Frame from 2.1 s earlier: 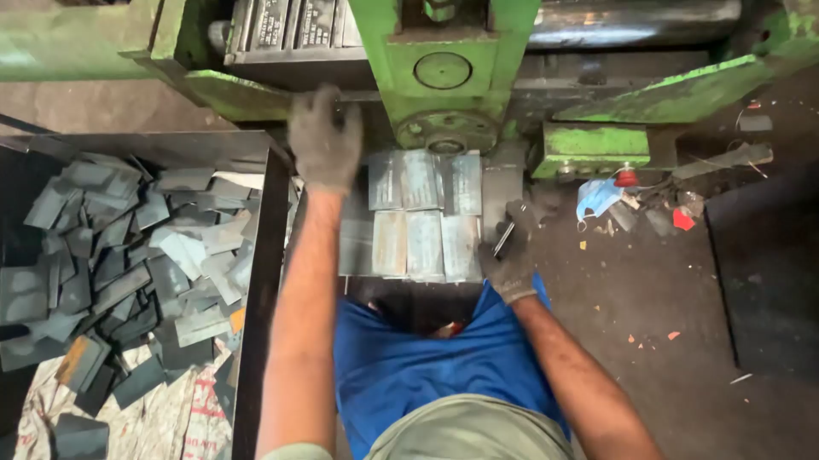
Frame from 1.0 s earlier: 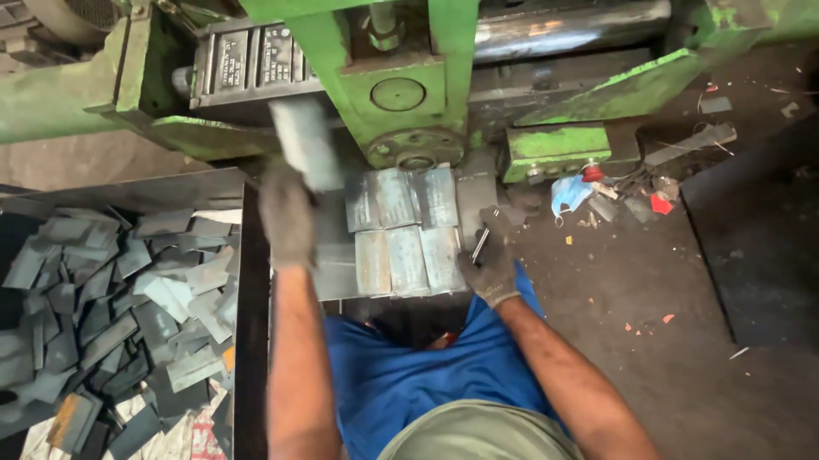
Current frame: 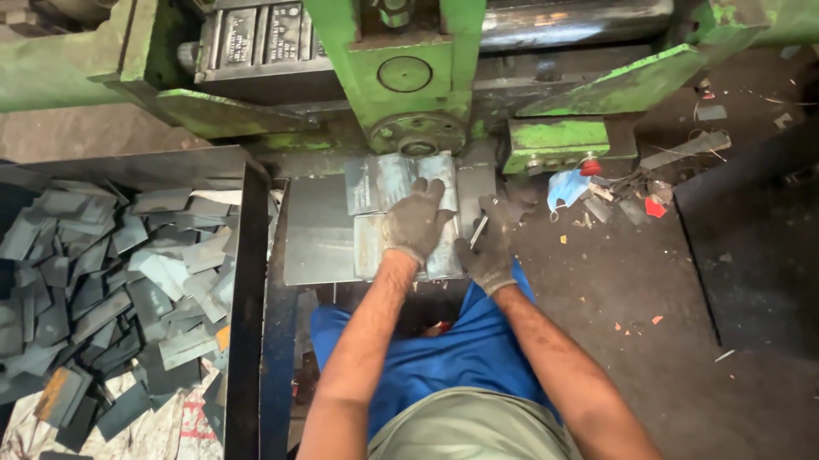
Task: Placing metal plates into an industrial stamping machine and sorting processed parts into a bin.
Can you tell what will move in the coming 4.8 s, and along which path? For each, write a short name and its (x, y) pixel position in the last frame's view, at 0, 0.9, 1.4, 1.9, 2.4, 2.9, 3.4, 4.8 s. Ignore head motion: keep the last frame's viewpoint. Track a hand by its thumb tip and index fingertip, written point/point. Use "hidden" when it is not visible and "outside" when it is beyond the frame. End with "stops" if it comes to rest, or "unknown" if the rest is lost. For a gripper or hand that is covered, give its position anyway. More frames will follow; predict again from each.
stamped blue-grey metal plate: (398, 181) (368, 188) stops
small bunch of grey metal blanks: (479, 231) (429, 218) (188, 100) (182, 55) (181, 49) (184, 48) (188, 52) hidden
left hand: (452, 214)/(437, 191) (231, 228)/(214, 220) (229, 235)/(222, 229) (235, 231)/(219, 232) (230, 238)/(219, 230) stops
right hand: (459, 241)/(484, 201) (406, 236)/(435, 175) (190, 147)/(155, 51) (192, 85)/(152, 7) (200, 89)/(161, 18) (191, 83)/(167, 13) (199, 87)/(168, 23) (285, 1)/outside

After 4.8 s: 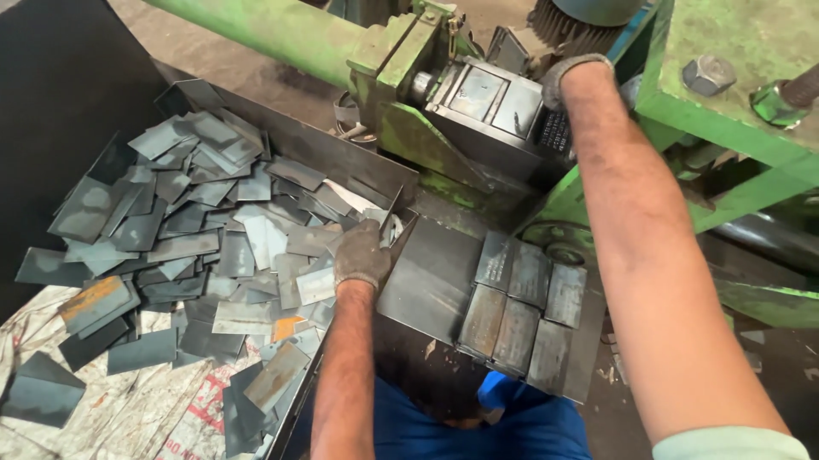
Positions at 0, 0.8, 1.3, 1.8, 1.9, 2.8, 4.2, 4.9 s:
grey rectangular metal plate: hidden (546, 126) (557, 123) (569, 120) (570, 120) (573, 128) hidden hidden
left hand: (384, 246)/(375, 232) (384, 243)/(376, 230) (385, 243)/(378, 229) (385, 241)/(380, 228) (386, 241)/(378, 228) (387, 242)/(379, 225) (394, 239)/(377, 214) (331, 252)/(315, 233)
right hand: (557, 89)/(560, 82) (535, 109)/(540, 57) (531, 124)/(521, 94) (526, 118)/(556, 98) (526, 121)/(555, 101) (495, 107)/(528, 88) (684, 341)/(695, 337) (557, 330)/(587, 318)

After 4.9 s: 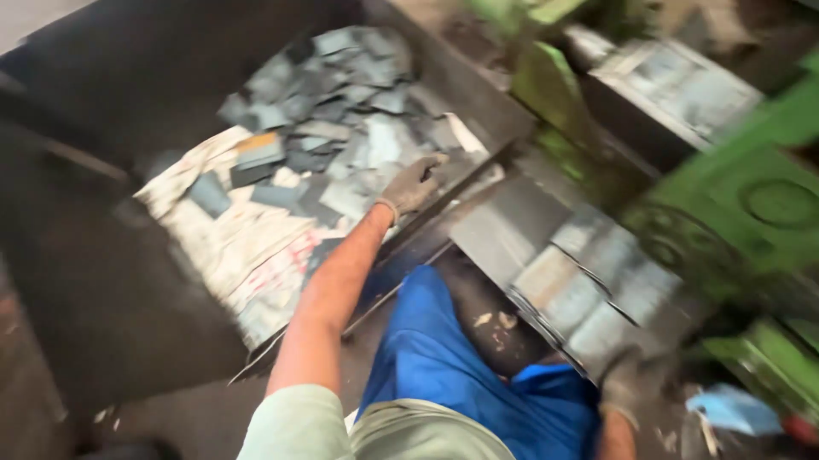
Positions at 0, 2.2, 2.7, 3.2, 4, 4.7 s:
bunch of metal blanks, one rust-streaked: hidden (303, 238) (325, 254) (321, 263) (325, 254) (360, 206)
left hand: (442, 181)/(434, 164) (281, 213)/(276, 205) (334, 228)/(303, 242) (332, 251)/(303, 252) (335, 225)/(307, 224) (348, 190)/(380, 186)

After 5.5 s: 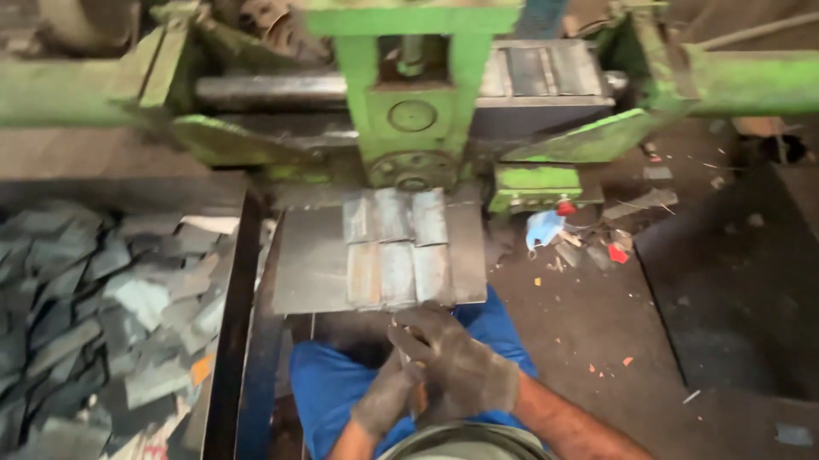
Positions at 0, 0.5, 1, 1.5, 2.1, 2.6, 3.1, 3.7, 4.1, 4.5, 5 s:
grey rectangular metal plate: (575, 69) (573, 64) (591, 65) (432, 280) (427, 282) (432, 273) stops
dark grey rectangular metal plate: (527, 72) (527, 72) (527, 72) (527, 72) (527, 72) (521, 64) (571, 47) (405, 277) (400, 279) (400, 276) (401, 272)
light blue-grey rectangular metal plate: (493, 73) (493, 73) (493, 73) (493, 73) (493, 73) (493, 73) (493, 73) (493, 73) (493, 73) (493, 73) (512, 70)
bunch of metal blanks, one rust-streaked: (412, 377) hidden hidden hidden hidden hidden outside hidden hidden hidden hidden
left hand: (422, 367)/(426, 324) (225, 372)/(181, 344) (217, 375)/(159, 352) (214, 387)/(155, 360) (215, 381)/(166, 360) (218, 385)/(170, 366) (216, 385)/(161, 361) (212, 392)/(158, 365) (213, 392)/(159, 363) (213, 384)/(164, 359) (216, 388)/(166, 361)
right hand: (419, 404)/(390, 323) (561, 79)/(586, 74) (604, 89)/(597, 78) (448, 301)/(444, 285) (418, 318)/(428, 264) (506, 71)/(530, 59) (579, 59)/(581, 59) (417, 290)/(416, 276) (394, 317)/(399, 271) (391, 313)/(390, 279) (487, 68)/(495, 76)

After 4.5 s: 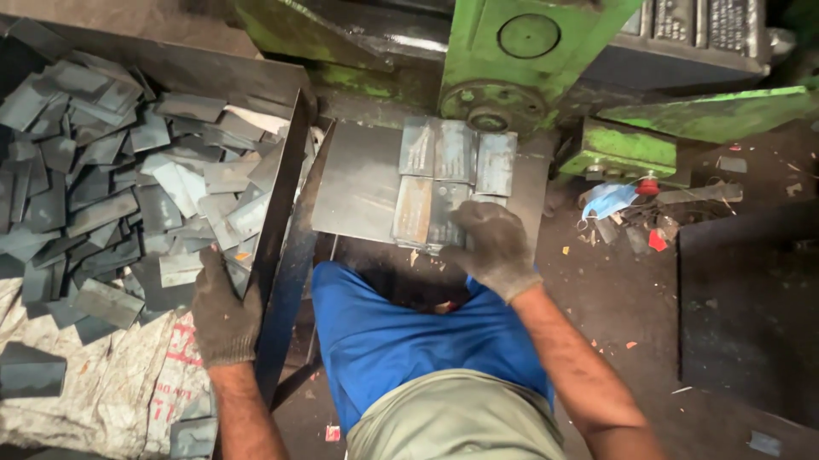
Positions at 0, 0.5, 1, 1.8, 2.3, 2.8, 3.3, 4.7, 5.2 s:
light blue-grey rectangular metal plate: (632, 22) (654, 12) (675, 2) (408, 221) (420, 203) stops
bunch of metal blanks, one rust-streaked: hidden hidden hidden (370, 211) (367, 201) (430, 277) (526, 316) outside outside
left hand: (251, 281)/(206, 246) (253, 285)/(207, 248) (252, 296)/(202, 259) (388, 220)/(375, 189) (385, 199)/(362, 179) (433, 263)/(435, 234) (522, 281)/(533, 265) (440, 289)/(433, 257) (434, 289)/(424, 257)
right hand: (444, 252)/(450, 216) outside/(623, 4) (700, 15)/outside (423, 239)/(422, 216) (434, 250)/(430, 216) (438, 316)/(449, 236) (519, 346)/(525, 260) (671, 60)/outside unknown

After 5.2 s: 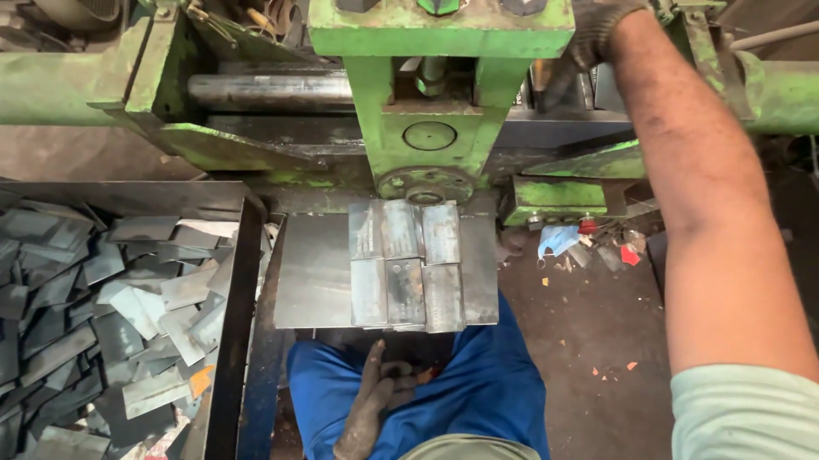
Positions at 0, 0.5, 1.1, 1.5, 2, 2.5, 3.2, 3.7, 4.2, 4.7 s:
bunch of metal blanks, one rust-streaked: (547, 73) (540, 75) (512, 85) (512, 85) (512, 85) (512, 85) hidden hidden hidden hidden
left hand: (390, 381)/(380, 343) (390, 383)/(381, 342) (387, 386)/(384, 344) (390, 388)/(386, 344) (367, 386)/(368, 348) (378, 396)/(377, 357) (139, 455)/(125, 433) outside (173, 459)/outside outside

